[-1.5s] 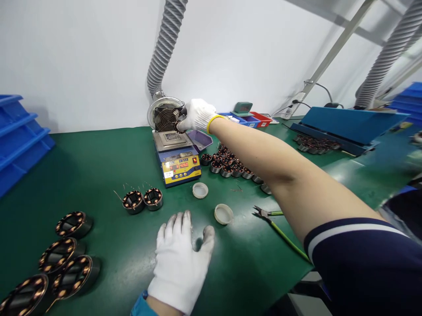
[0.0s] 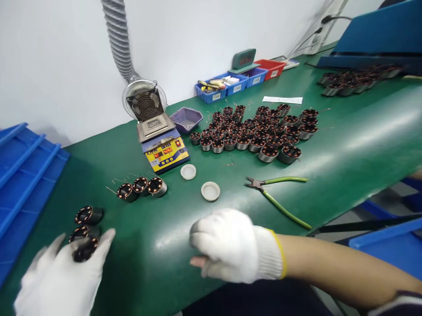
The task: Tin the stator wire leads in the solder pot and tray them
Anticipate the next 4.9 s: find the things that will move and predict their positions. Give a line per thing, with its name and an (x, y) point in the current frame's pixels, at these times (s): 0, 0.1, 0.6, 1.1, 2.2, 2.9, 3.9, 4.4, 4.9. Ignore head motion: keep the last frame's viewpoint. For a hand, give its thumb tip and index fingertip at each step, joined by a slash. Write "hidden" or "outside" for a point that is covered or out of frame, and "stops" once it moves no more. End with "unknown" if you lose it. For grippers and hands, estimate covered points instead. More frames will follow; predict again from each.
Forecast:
copper-wound stator: (86, 250) (98, 244) (175, 208) (180, 218) (187, 195) (149, 101) (140, 106) (138, 147) (151, 203)
right hand: (192, 262)/(200, 246) (216, 242)/(217, 234) (171, 218)/(173, 207) unknown

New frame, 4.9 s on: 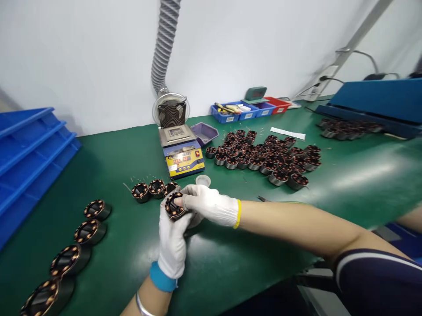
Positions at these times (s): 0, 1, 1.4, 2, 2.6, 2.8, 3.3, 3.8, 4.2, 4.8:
copper-wound stator: (176, 205) (192, 123) (177, 112) (168, 115) (183, 111) (180, 114) (177, 118) (177, 117) (176, 120) (192, 201)
left hand: (184, 207)/(175, 189) (203, 209)/(187, 189) (207, 215)/(193, 192) (208, 216)/(196, 193) (208, 217)/(197, 194) (209, 217)/(197, 195) (209, 219)/(197, 195) (209, 217)/(197, 194) (208, 218)/(197, 195) (235, 261)/(231, 230)
right hand: (171, 198)/(176, 203) (195, 133)/(185, 112) (174, 112)/(173, 111) (169, 120)/(168, 124) (181, 114)/(182, 113) (179, 116)/(179, 110) (177, 121)/(176, 112) (177, 119)/(176, 110) (176, 122)/(175, 112) (189, 194)/(193, 196)

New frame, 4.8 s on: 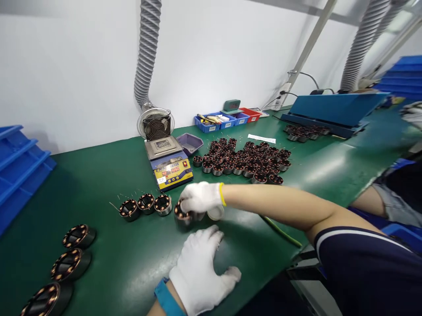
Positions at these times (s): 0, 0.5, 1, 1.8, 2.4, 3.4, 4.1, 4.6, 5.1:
copper-wound stator: (184, 212) (147, 214) stops
small flat metal scraper: (169, 159) (172, 161) (180, 137) (171, 141) (168, 141) (173, 136) (170, 139) stops
left hand: (230, 267)/(223, 236) (192, 221)/(184, 205) (192, 226)/(188, 208) (189, 229)/(187, 209) (189, 229)/(187, 210) (190, 225)/(188, 208) stops
right hand: (180, 206)/(184, 207) (177, 165)/(171, 153) (184, 134)/(179, 131) (183, 138)/(175, 136) (178, 137)/(171, 135) (182, 133)/(176, 132) (176, 137)/(175, 141) stops

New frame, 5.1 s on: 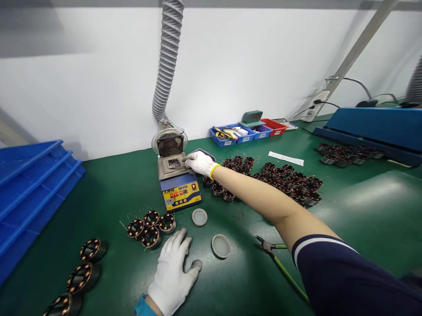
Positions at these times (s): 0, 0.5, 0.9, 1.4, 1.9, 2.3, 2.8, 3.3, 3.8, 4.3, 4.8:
copper-wound stator: hidden hidden hidden outside outside (196, 297) (193, 266) (193, 245) (188, 246) (188, 196) (164, 149)
small flat metal scraper: (181, 162) (209, 157) (202, 158) (179, 182) stops
left hand: (191, 257)/(191, 237) (193, 257)/(192, 237) (193, 259)/(192, 237) (154, 277)/(141, 259) outside (212, 293)/(188, 241) (197, 274)/(199, 263) (171, 250)/(176, 256) (176, 262)/(176, 271) (190, 265)/(185, 251) (196, 267)/(191, 244)
right hand: (187, 162)/(183, 162) (213, 158)/(210, 155) (209, 160)/(205, 155) (189, 191)/(183, 183) outside/(170, 300) (199, 290)/(182, 259) (195, 278)/(191, 235) (193, 253)/(191, 217) (188, 255)/(188, 220) (189, 198)/(189, 177) (173, 155)/(165, 139)

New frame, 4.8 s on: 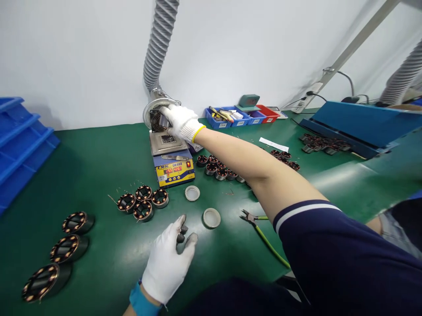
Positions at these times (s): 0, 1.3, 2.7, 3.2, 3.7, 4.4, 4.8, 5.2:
copper-wound stator: (160, 118) (163, 121) (165, 126) (165, 128) (165, 129) (165, 130) (167, 137) (171, 215)
left hand: (190, 235)/(185, 216) (188, 233)/(183, 215) (187, 233)/(171, 208) (187, 234)/(171, 209) (188, 236)/(173, 209) (187, 234)/(175, 210) (173, 223)/(164, 205) (117, 218)/(112, 209)
right hand: (169, 129)/(161, 109) (165, 128)/(162, 105) (164, 130)/(165, 116) (164, 130)/(166, 120) (164, 132)/(165, 121) (163, 134)/(164, 121) (167, 135)/(168, 131) (172, 210)/(171, 207)

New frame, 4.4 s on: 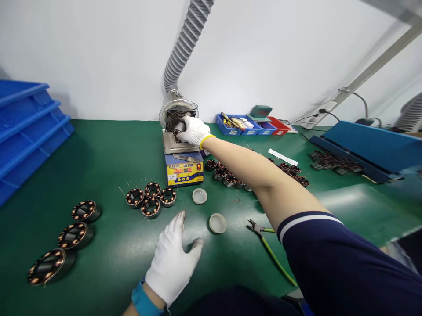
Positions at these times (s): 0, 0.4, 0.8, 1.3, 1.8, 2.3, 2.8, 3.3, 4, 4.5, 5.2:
copper-wound stator: (180, 130) (183, 137) (179, 214) (155, 210) stops
copper-wound stator: (75, 235) (75, 235) (75, 235) (79, 237) (182, 254) (194, 225) (194, 219) (191, 218) (179, 121) (178, 122) (161, 209)
left hand: (193, 236)/(183, 211) (180, 223)/(171, 204) (130, 211)/(125, 201) (85, 242)/(83, 238) (196, 255)/(175, 216) (187, 243)/(190, 241) (179, 231)/(171, 241) (185, 229)/(176, 238) (187, 225)/(174, 208) (187, 228)/(176, 208) (177, 224)/(157, 203)
right hand: (178, 133)/(180, 121) (184, 135)/(184, 131) (181, 209)/(179, 207) (161, 221)/(160, 201) (185, 259)/(170, 227) (194, 241)/(190, 205) (193, 236)/(192, 200) (191, 235)/(190, 199) (187, 135)/(182, 118) (186, 135)/(180, 120) (160, 213)/(163, 182)

